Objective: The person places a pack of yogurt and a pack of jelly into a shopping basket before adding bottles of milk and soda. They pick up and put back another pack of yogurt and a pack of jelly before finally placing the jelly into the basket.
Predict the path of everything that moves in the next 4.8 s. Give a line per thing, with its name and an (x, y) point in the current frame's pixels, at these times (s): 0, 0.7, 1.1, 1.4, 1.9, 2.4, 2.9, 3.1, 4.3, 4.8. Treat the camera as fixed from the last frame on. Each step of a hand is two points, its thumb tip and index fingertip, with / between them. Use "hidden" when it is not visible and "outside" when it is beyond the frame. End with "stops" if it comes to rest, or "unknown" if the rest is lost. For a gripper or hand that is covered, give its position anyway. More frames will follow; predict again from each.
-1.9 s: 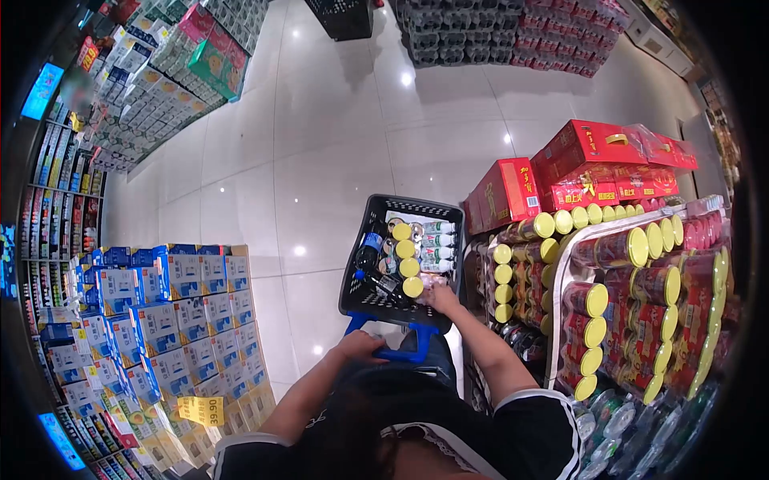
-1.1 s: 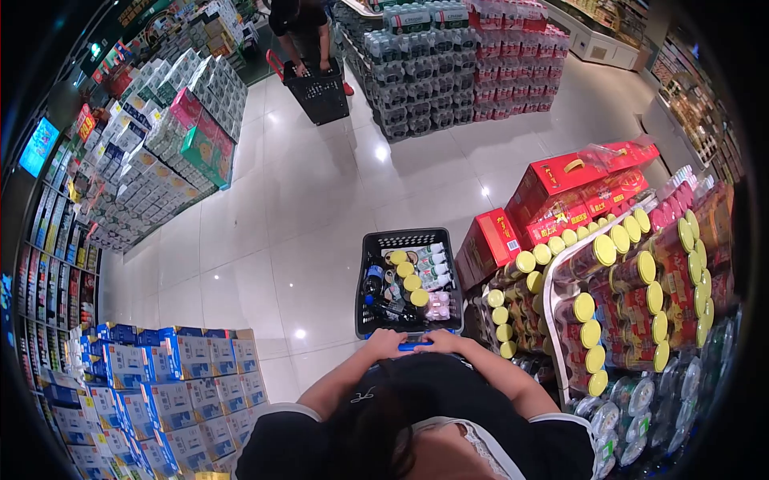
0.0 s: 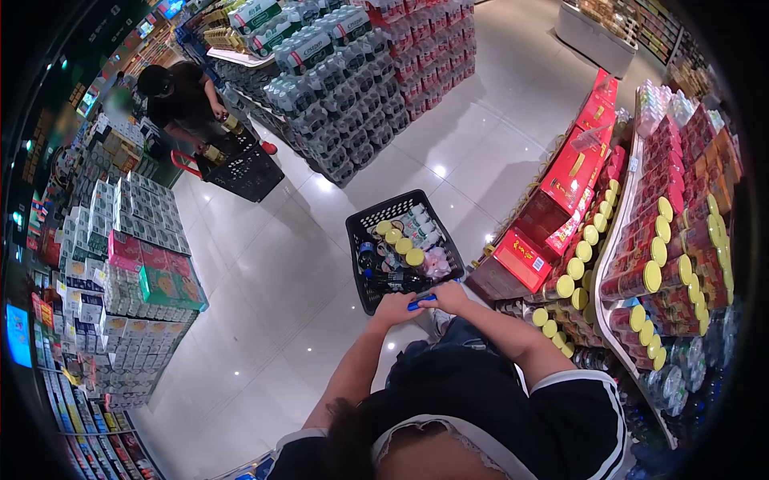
black wheeled shopping basket with blue handle: (404, 252) (410, 184) (425, 156) (440, 140) (469, 122) (495, 113) (511, 99) (515, 95) (548, 87) (563, 84)
left hand: (423, 310)/(411, 303) (384, 244)/(383, 233) (395, 202)/(388, 193) (406, 175)/(404, 166) (431, 145)/(447, 138) (453, 124)/(464, 121) (484, 108)/(492, 110) (494, 102)/(499, 106) (529, 94)/(541, 97) (546, 86)/(555, 87)
right hand: (419, 307)/(435, 299) (385, 241)/(394, 237) (389, 203)/(403, 203) (403, 177)/(414, 177) (429, 147)/(437, 148) (453, 125)/(460, 128) (481, 114)/(486, 115) (490, 112)/(497, 118) (531, 99)/(534, 102) (548, 89)/(549, 92)

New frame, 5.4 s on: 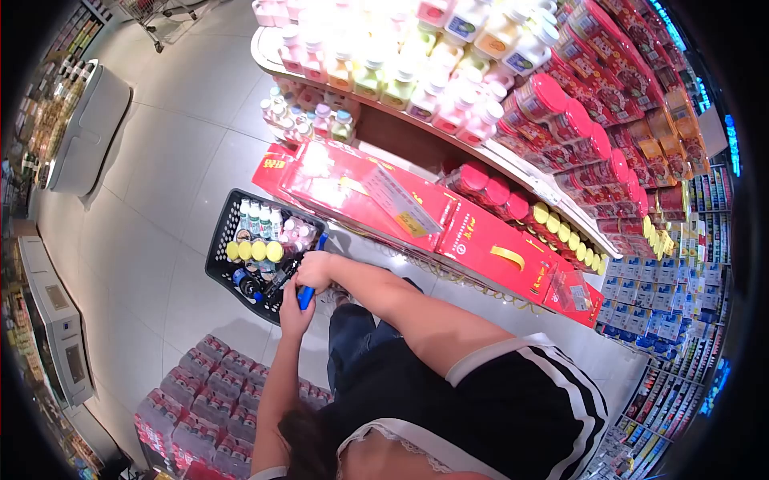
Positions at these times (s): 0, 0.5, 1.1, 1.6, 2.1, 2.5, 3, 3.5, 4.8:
black wheeled shopping basket with blue handle: (264, 256) (215, 246) (176, 223) (166, 201) (150, 190) (134, 172) (133, 153) (137, 127) (166, 72)
left hand: (312, 298)/(294, 274) (264, 275)/(248, 254) (214, 260)/(203, 237) (196, 252)/(191, 231) (173, 238)/(174, 221) (148, 221)/(150, 197) (127, 205)/(135, 188) (117, 184)/(122, 172) (130, 119)/(140, 108)
right hand: (317, 290)/(312, 283) (272, 266)/(269, 261) (223, 253)/(223, 245) (204, 255)/(201, 252) (174, 239)/(174, 236) (151, 220)/(153, 212) (137, 209)/(140, 203) (124, 188)/(127, 181) (133, 121)/(141, 110)

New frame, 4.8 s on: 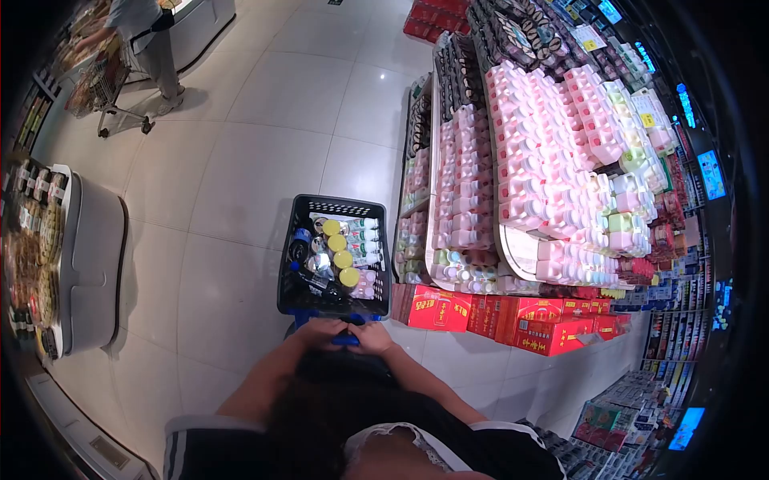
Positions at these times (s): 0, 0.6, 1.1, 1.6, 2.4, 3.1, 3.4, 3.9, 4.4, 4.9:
black wheeled shopping basket with blue handle: (335, 258) (350, 197) (357, 156) (359, 116) (370, 75) (379, 53) (382, 47) (380, 47) (384, 38) (397, 22)
pack of red cans with yellow lids: (340, 251) (340, 251) (340, 251) (340, 251) (340, 251) (340, 251) (340, 251) (385, 40) stops
left hand: (339, 346)/(346, 328) (344, 285)/(360, 258) (342, 231)/(344, 220) (347, 173)/(349, 165) (360, 109)/(366, 104) (372, 77)/(371, 74) (378, 66)/(377, 64) (376, 65)/(375, 65) (383, 56)/(389, 59) (393, 34)/(396, 34)
right hand: (349, 347)/(350, 329) (356, 291)/(353, 273) (355, 232)/(356, 219) (360, 176)/(362, 168) (368, 118)/(373, 111) (379, 84)/(380, 78) (377, 66)/(375, 77) (379, 74)/(385, 77) (385, 50)/(389, 62) (392, 33)/(394, 42)

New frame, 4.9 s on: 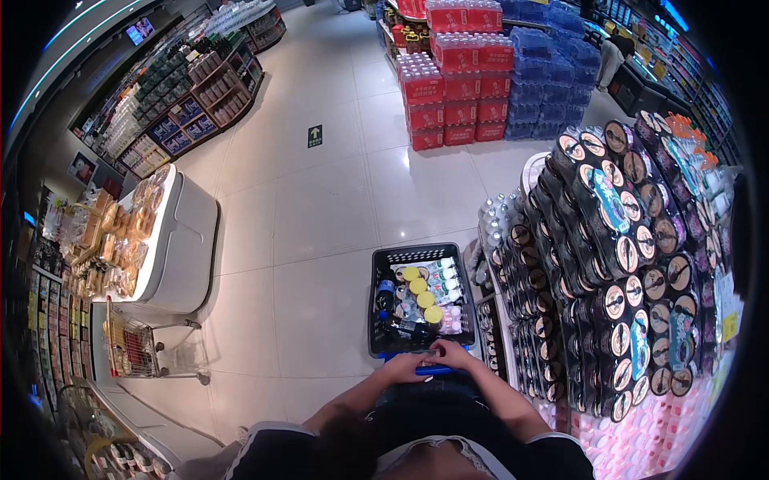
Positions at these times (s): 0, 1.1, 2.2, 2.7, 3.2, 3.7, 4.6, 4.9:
black wheeled shopping basket with blue handle: (421, 302) (414, 266) (413, 271) (414, 267) (418, 269) (415, 280) (409, 368) (407, 418)
pack of pink yogurt bottles: (451, 319) (451, 319) (450, 325) (444, 325) (444, 300) (483, 329) outside outside
pack of red cans with yellow lids: (422, 293) (427, 273) (423, 266) stops
left hand: (427, 378)/(430, 355) (423, 323)/(433, 311) (420, 337)/(433, 322) (424, 328)/(432, 318) (430, 330)/(432, 315) (432, 349)/(425, 328) (388, 441)/(383, 431) outside/(422, 477)
right hand: (424, 362)/(432, 352) (428, 280)/(441, 273) (441, 271)/(450, 262) (441, 282)/(443, 279) (444, 292)/(451, 286) (507, 377)/(504, 381) outside outside

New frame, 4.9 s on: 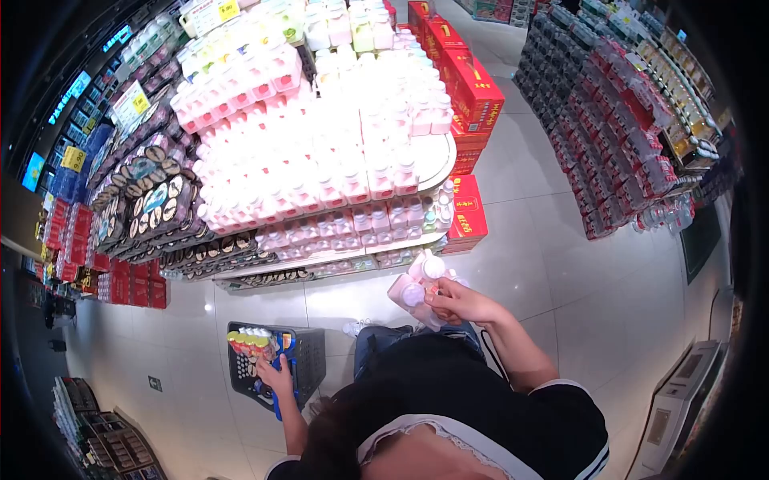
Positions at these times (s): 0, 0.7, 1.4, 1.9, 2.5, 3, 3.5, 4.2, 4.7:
pack of pink yogurt bottles: (425, 292) (467, 234) (464, 151) (441, 154) (438, 150) (445, 152) (437, 151) stops
left hand: (282, 356)/(258, 353) (429, 218)/(460, 227) (435, 166)/(454, 154) (440, 181)/(455, 176) (440, 176)/(452, 172) (455, 166)/(440, 172) (460, 159)/(421, 168) (456, 169)/(434, 168) (385, 283)/(388, 281)
right hand: (425, 297)/(427, 297) (481, 230)/(480, 230) (467, 130)/(475, 134) (436, 134)/(446, 136) (450, 134)/(444, 125) (473, 160)/(466, 145) (455, 167)/(456, 151) (452, 173)/(456, 158) (445, 234)/(448, 227)

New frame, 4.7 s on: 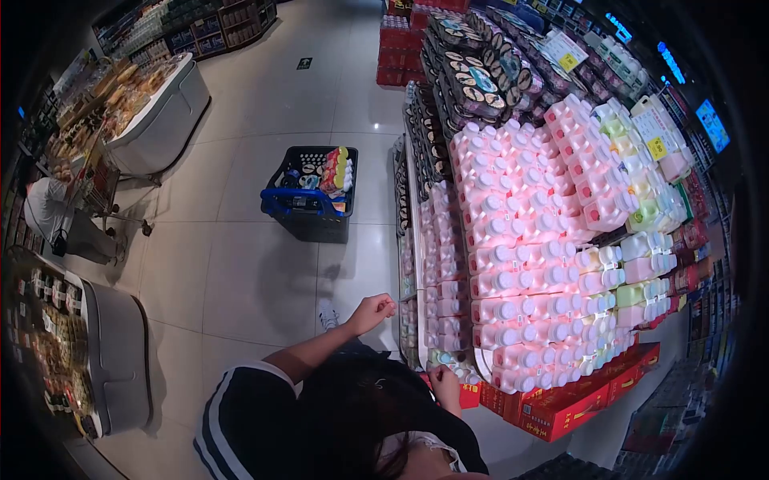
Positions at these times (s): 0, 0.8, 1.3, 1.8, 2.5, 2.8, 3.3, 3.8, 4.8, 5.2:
black wheeled shopping basket with blue handle: (311, 192) (311, 192) (318, 193) (320, 179) (317, 176) (318, 174) (319, 169) (319, 165) (320, 107) (328, 71)
pack of black jelly cups with teal label: (310, 178) (310, 178) (310, 178) (310, 178) (313, 184) (315, 191) (315, 194) (309, 197) (304, 77) (330, 5)
left hand: (392, 305)/(393, 309) (286, 220)/(283, 210) (297, 188)/(289, 188) (299, 160)/(303, 164) (314, 156)/(315, 153) (316, 164)/(314, 160) (317, 165)/(310, 165) (300, 165)/(294, 172) (291, 67)/(301, 55) outside
right hand: (430, 370)/(435, 374) (299, 209)/(302, 186) (297, 198)/(306, 198) (298, 185)/(305, 181) (298, 192)/(306, 186) (299, 189)/(305, 186) (300, 185)/(307, 181) (303, 186)/(310, 182) (310, 137)/(319, 133) (326, 74)/(348, 64)

